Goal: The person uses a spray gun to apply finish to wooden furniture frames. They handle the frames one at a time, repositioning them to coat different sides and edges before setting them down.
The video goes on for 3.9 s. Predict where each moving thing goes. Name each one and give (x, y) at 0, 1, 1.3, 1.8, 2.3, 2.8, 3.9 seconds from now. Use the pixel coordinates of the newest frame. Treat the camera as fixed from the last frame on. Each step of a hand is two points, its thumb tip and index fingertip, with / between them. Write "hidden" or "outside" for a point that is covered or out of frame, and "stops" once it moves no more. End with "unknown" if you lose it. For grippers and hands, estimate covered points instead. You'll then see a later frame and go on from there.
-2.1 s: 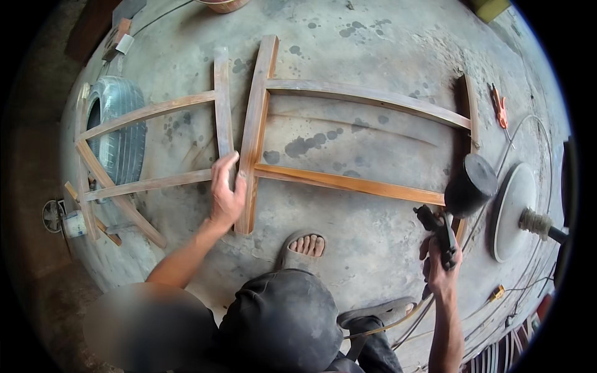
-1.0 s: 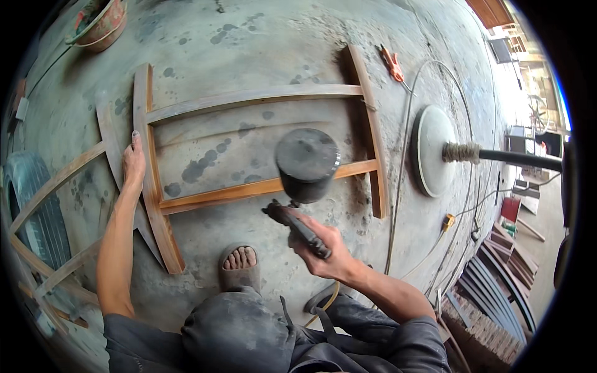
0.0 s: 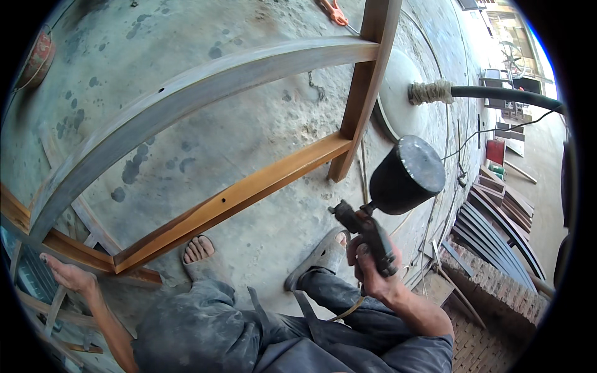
black spray gun with paint cup: (382, 210) (388, 198) (323, 218) (196, 254) (316, 226) (344, 225) (310, 215)
wooden frame with two crossbars: (205, 140) (205, 155) (168, 181) (149, 189) (170, 154) (254, 109) (202, 119)
left hand: (47, 256)/(43, 250) (61, 260)/(56, 250) (54, 268)/(57, 247) (59, 252)/(75, 245) (35, 230)/(52, 228) (15, 152)/(25, 126) unknown
right hand: (358, 249)/(358, 217) (363, 233)/(360, 208) (317, 272)/(303, 238) (227, 307)/(188, 281) (305, 274)/(292, 240) (318, 266)/(321, 233) (296, 261)/(292, 234)

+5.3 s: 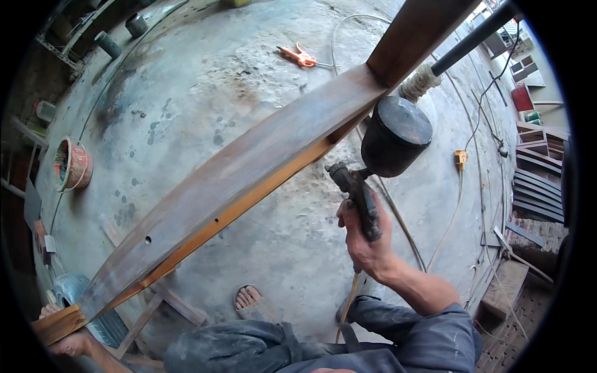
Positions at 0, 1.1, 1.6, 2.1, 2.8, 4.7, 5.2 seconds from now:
black spray gun with paint cup: (373, 170) (344, 197) (298, 217) (328, 197) (281, 223) (355, 194) (385, 177)
wooden frame with two crossbars: (243, 177) (236, 186) (228, 190) (227, 186) (220, 199) hidden hidden
right hand: (344, 213)/(349, 181) (316, 240)/(320, 208) (280, 264)/(277, 230) (302, 241)/(304, 212) (268, 272)/(263, 238) (324, 242)/(327, 214) (355, 214)/(354, 198)

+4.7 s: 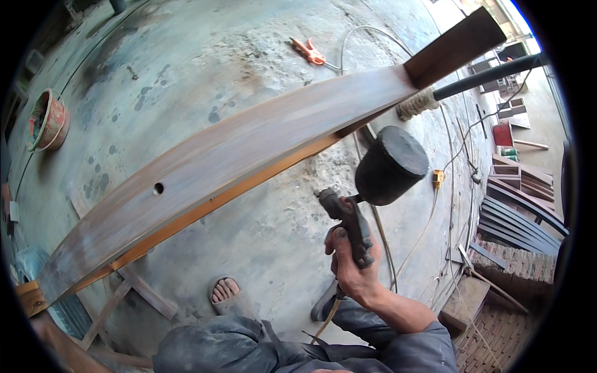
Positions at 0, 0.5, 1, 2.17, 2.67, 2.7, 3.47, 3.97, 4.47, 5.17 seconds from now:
black spray gun with paint cup: (368, 194) (394, 183) (328, 206) (298, 205) (285, 210) (289, 208) (190, 249) (158, 258) (153, 263) (159, 270)
wooden frame with two crossbars: hidden hidden (194, 189) hidden hidden hidden (88, 249) (72, 272) (69, 273) (86, 250)
right hand: (334, 237)/(337, 210) (363, 213)/(362, 198) (304, 253)/(304, 223) (284, 254)/(277, 221) (273, 258)/(265, 224) (275, 256)/(268, 223) (203, 294)/(187, 268) (172, 297)/(159, 270) (169, 301)/(154, 275) (174, 309)/(151, 280)

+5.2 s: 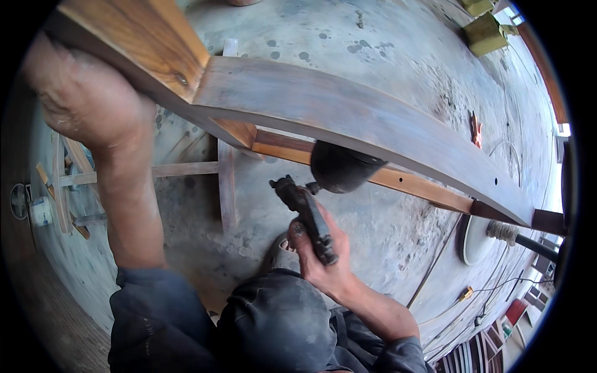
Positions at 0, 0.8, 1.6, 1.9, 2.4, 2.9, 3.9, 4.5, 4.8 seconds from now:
black spray gun with paint cup: (319, 194) (353, 207) (334, 199) (357, 215) (389, 220) (467, 268) (472, 262) (428, 237) (420, 231)
wooden frame with two crossbars: (359, 131) (362, 125) (366, 118) (371, 113) (379, 128) (396, 159) (446, 157) (459, 189) (459, 194)
right hand: (294, 235)/(300, 194) (326, 249)/(333, 214) (310, 250)/(316, 209) (327, 254)/(334, 222) (353, 259)/(369, 225) (433, 298)/(450, 270) outside/(430, 322) outside/(394, 283) outside/(390, 272)

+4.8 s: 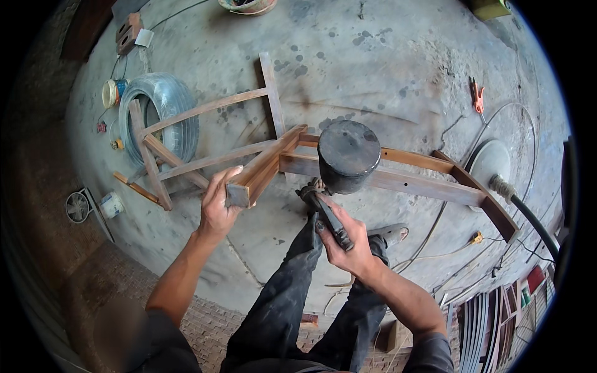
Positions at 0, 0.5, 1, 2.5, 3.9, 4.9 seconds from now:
black spray gun with paint cup: (336, 188) (351, 244) (348, 206) (430, 316) (392, 318) (357, 287)
wooden frame with two crossbars: (378, 173) (373, 171) (374, 175) (403, 222) (301, 197) (293, 163)
left hand: (249, 196)/(237, 168) (251, 197)/(239, 166) (251, 198)/(240, 167) (286, 256)/(264, 235) (200, 206)/(189, 190) (210, 150)/(206, 150)
right hand: (321, 230)/(322, 196) (327, 283)/(317, 252) (329, 251)/(330, 220) (398, 331)/(412, 312) (362, 333)/(376, 311) (332, 299)/(346, 279)

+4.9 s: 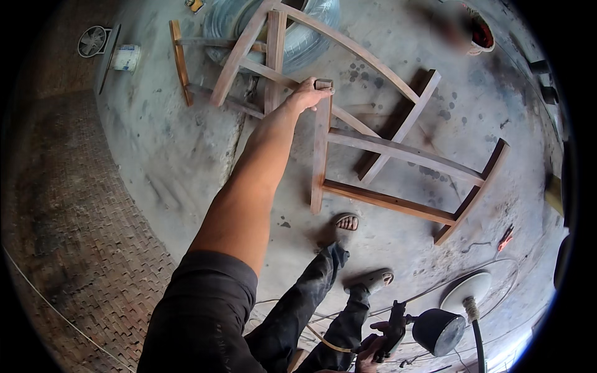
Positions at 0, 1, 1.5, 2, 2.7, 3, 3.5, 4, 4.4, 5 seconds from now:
black spray gun with paint cup: (416, 330) outside outside outside (169, 357) (143, 312) (110, 250) (80, 168) (135, 128) (178, 128)
left hand: (336, 92)/(320, 85) (272, 328)/(273, 322) (277, 347)/(281, 340) (269, 352)/(276, 347) (207, 326)/(215, 323) (192, 321)/(200, 318) (170, 295)/(177, 293) (121, 240)/(129, 240) (115, 220)/(120, 222) (109, 210)/(112, 213)
right hand: (387, 334)/(398, 318) outside outside outside (186, 353)/(177, 347) (160, 316)/(147, 308) (120, 270)/(113, 255) (85, 198)/(76, 175) (127, 149)/(127, 129) (163, 142)/(167, 129)

